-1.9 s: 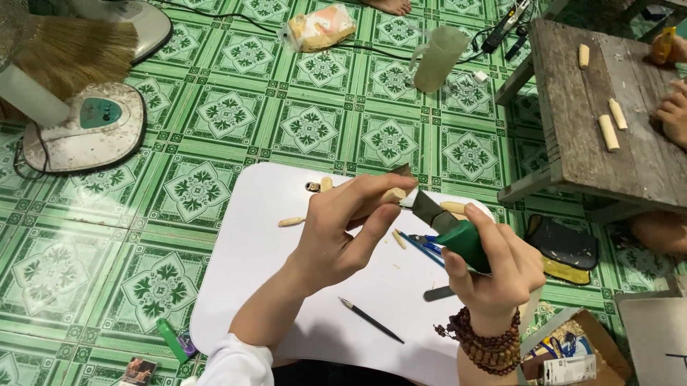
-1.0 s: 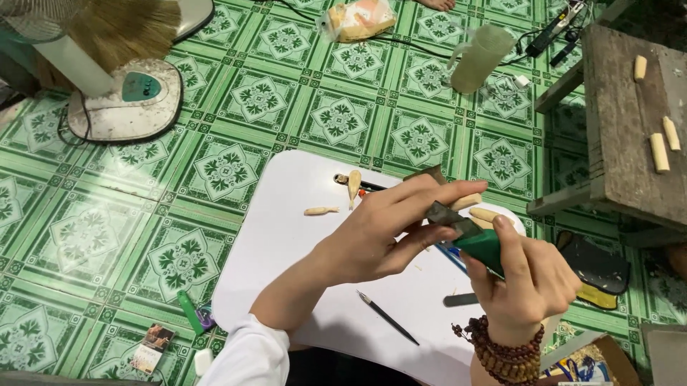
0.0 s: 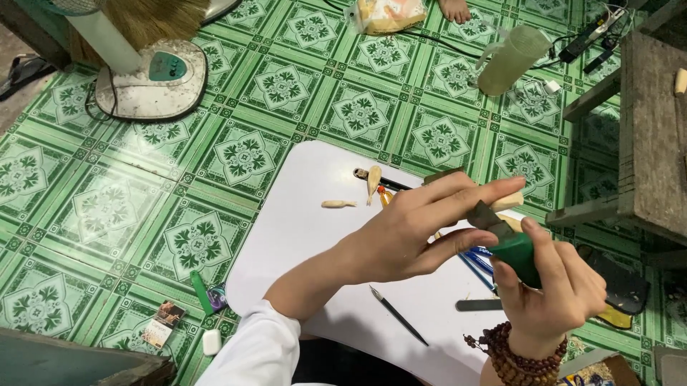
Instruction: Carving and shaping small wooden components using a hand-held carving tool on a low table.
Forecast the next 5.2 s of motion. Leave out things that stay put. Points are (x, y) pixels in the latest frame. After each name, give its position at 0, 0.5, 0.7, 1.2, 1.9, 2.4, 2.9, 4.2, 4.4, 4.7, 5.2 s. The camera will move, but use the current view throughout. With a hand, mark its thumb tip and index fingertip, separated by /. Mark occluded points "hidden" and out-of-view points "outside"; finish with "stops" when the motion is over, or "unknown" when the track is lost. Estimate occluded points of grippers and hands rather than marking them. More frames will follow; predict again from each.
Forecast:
green-handled utility knife: (513, 251) (585, 259) (561, 256) (510, 254) (538, 262) (515, 255) (602, 260) (516, 250) (544, 244) (523, 246) (515, 252)
long pale wooden stick: (500, 203) (471, 206) (478, 195) (491, 211) (483, 208) (493, 210) (485, 226) (498, 204) (475, 208) (472, 202) (497, 208)
left hand: (492, 241)/(512, 182) (489, 225)/(500, 194) (473, 206)/(500, 185) (486, 247)/(520, 196) (483, 219)/(501, 195) (481, 241)/(522, 195) (496, 243)/(518, 213) (484, 234)/(512, 194) (490, 225)/(507, 203) (484, 237)/(513, 176) (484, 237)/(513, 196)
right hand: (501, 264)/(529, 222) (559, 265)/(602, 231) (546, 270)/(576, 225) (500, 270)/(528, 224) (528, 274)/(558, 227) (506, 268)/(529, 225) (574, 263)/(607, 227) (503, 263)/(535, 223) (519, 250)/(565, 218) (512, 258)/(536, 219) (504, 263)/(534, 227)

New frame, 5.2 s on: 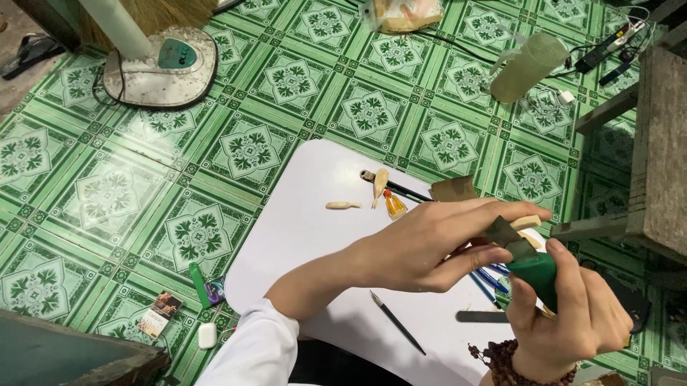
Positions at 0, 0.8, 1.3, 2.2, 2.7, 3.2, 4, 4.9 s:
green-handled utility knife: (532, 268) (542, 273) (543, 270) (542, 277) (543, 278) (546, 281) (540, 280) (563, 280)
long pale wooden stick: (521, 223) (527, 225) (532, 223) (526, 228) (501, 222) (516, 232) (532, 232) (512, 235)
left hand: (504, 252)/(539, 212) (514, 265)/(545, 199) (511, 252)/(540, 211) (507, 259)/(542, 215) (504, 261)/(537, 191) (516, 259)/(541, 214) (510, 268)/(546, 222) (518, 257)/(533, 217)
right hand: (521, 279)/(553, 243) (527, 283)/(559, 245) (527, 278)/(569, 245) (526, 286)/(563, 247) (526, 287)/(558, 246) (521, 283)/(578, 251) (526, 290)/(550, 256) (539, 277)/(579, 257)

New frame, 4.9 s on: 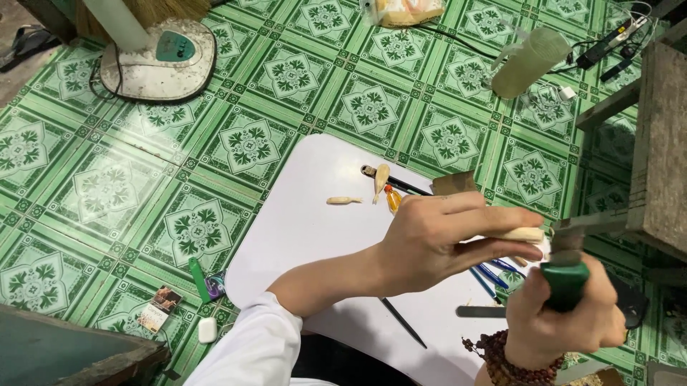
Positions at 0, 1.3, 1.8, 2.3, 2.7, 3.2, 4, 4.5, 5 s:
green-handled utility knife: (565, 279) (608, 259) (578, 362) (631, 381) (603, 267) (644, 280) (557, 276) (527, 275) (518, 260)
long pale wooden stick: (515, 234) (510, 170) (511, 182) (529, 192) (547, 207) (570, 231) (520, 275) (522, 236) (480, 242)
left hand: (522, 256)/(537, 216) (503, 191)/(532, 186) (497, 177)/(499, 171) (511, 187)/(504, 181) (535, 210)/(519, 201) (525, 225)/(538, 211) (477, 241)/(487, 241) (459, 188)/(472, 177) (338, 202)/(336, 202)
right hand: (541, 275)/(581, 255) (583, 260)/(583, 241) (575, 364)/outside (608, 372)/(590, 383) (568, 238)/(560, 224) (602, 242)/(595, 241) (558, 269)/(545, 284) (568, 273)/(544, 287) (510, 229)/(499, 223)

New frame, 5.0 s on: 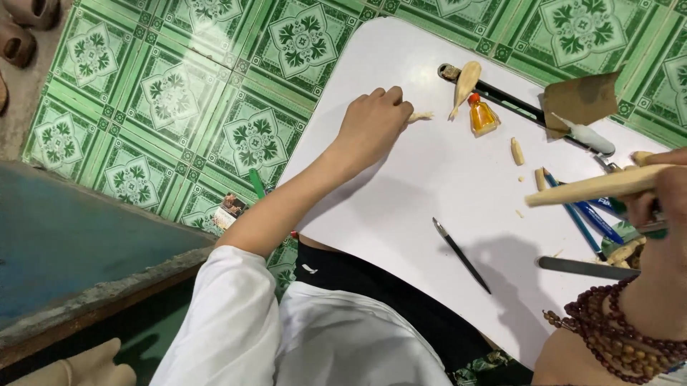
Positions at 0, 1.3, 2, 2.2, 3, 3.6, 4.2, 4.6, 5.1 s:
green-handled utility knife: (655, 218) (505, 203) (506, 233) (503, 240) (503, 241) (505, 243) (524, 254) (502, 259) (508, 259)
long pale wooden stick: (596, 187) (473, 237) (473, 237) (473, 237) (473, 237) (473, 237) (473, 237) (473, 237) hidden
small slim carved wooden fish: (416, 116) (408, 121) (500, 169) (501, 180) (490, 183) (491, 188) (513, 205) (503, 202) (514, 208)
left hand: (400, 120)/(398, 120) (403, 130)/(402, 117) (477, 163)/(508, 159) (474, 177)/(513, 165) (462, 186)/(503, 172) (467, 193)/(506, 178) (477, 211)/(516, 198) (474, 199)/(512, 187) (481, 215)/(519, 196)
right hand: (658, 174)/(638, 161) (484, 205)/(494, 198) (486, 235)/(516, 204) (487, 242)/(522, 207) (485, 245)/(525, 210) (486, 245)/(524, 215) (503, 256)/(543, 223) (484, 260)/(521, 228) (491, 261)/(530, 227)

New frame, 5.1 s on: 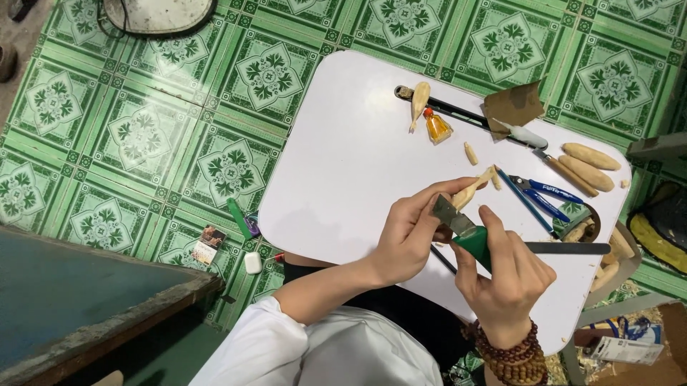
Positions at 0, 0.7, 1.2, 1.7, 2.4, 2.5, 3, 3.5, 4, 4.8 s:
green-handled utility knife: (472, 239) (478, 244) (479, 241) (484, 241) (468, 257) stops
small slim carved wooden fish: (468, 192) (459, 192) (466, 200) (469, 202) (456, 199) (455, 200) (459, 203) (456, 205) stops
left hand: (444, 204)/(472, 184) (436, 201)/(465, 181) (442, 213)/(470, 194) (443, 211)/(476, 194) (435, 200)/(468, 186) (434, 200)/(467, 184) (437, 214)/(467, 184) (433, 216)/(465, 188) (435, 218)/(465, 190) (429, 220)/(458, 194)
right hand: (459, 243)/(486, 210) (462, 245)/(489, 214) (464, 244)/(489, 211) (468, 242)/(495, 213) (455, 264)/(478, 225) (455, 264)/(479, 225) (462, 267)/(485, 227) stops

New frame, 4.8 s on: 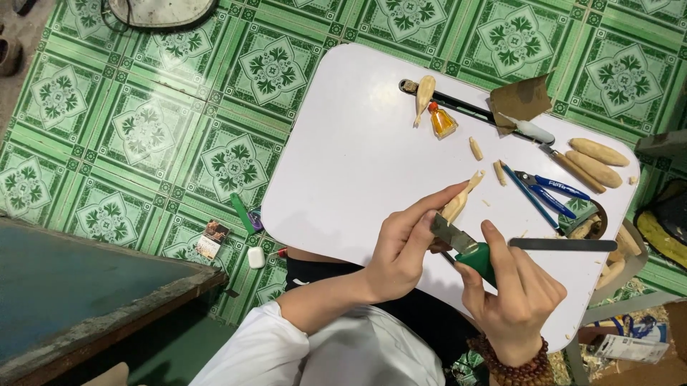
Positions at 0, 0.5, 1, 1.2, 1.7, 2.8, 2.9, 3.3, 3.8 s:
green-handled utility knife: (473, 256) (473, 258) (476, 253) (472, 251) (477, 245) (475, 247) (496, 234) (473, 249) (468, 240)
small slim carved wooden fish: (458, 200) (459, 202) (459, 206) (458, 206) (442, 197) (458, 197) (459, 217) (454, 197) (455, 196)
left hand: (433, 213)/(463, 187) (435, 213)/(466, 188) (435, 221)/(464, 192) (436, 223)/(463, 192) (424, 210)/(451, 180) (436, 209)/(464, 182) (442, 223)/(466, 195) (434, 205)/(464, 180) (437, 210)/(461, 181)
right hand: (462, 264)/(486, 224) (460, 265)/(484, 228) (465, 260)/(486, 222) (460, 260)/(482, 220) (465, 252)/(487, 216) (462, 254)/(484, 219) (482, 239)/(507, 206) (459, 255)/(479, 220) (457, 246)/(477, 210)

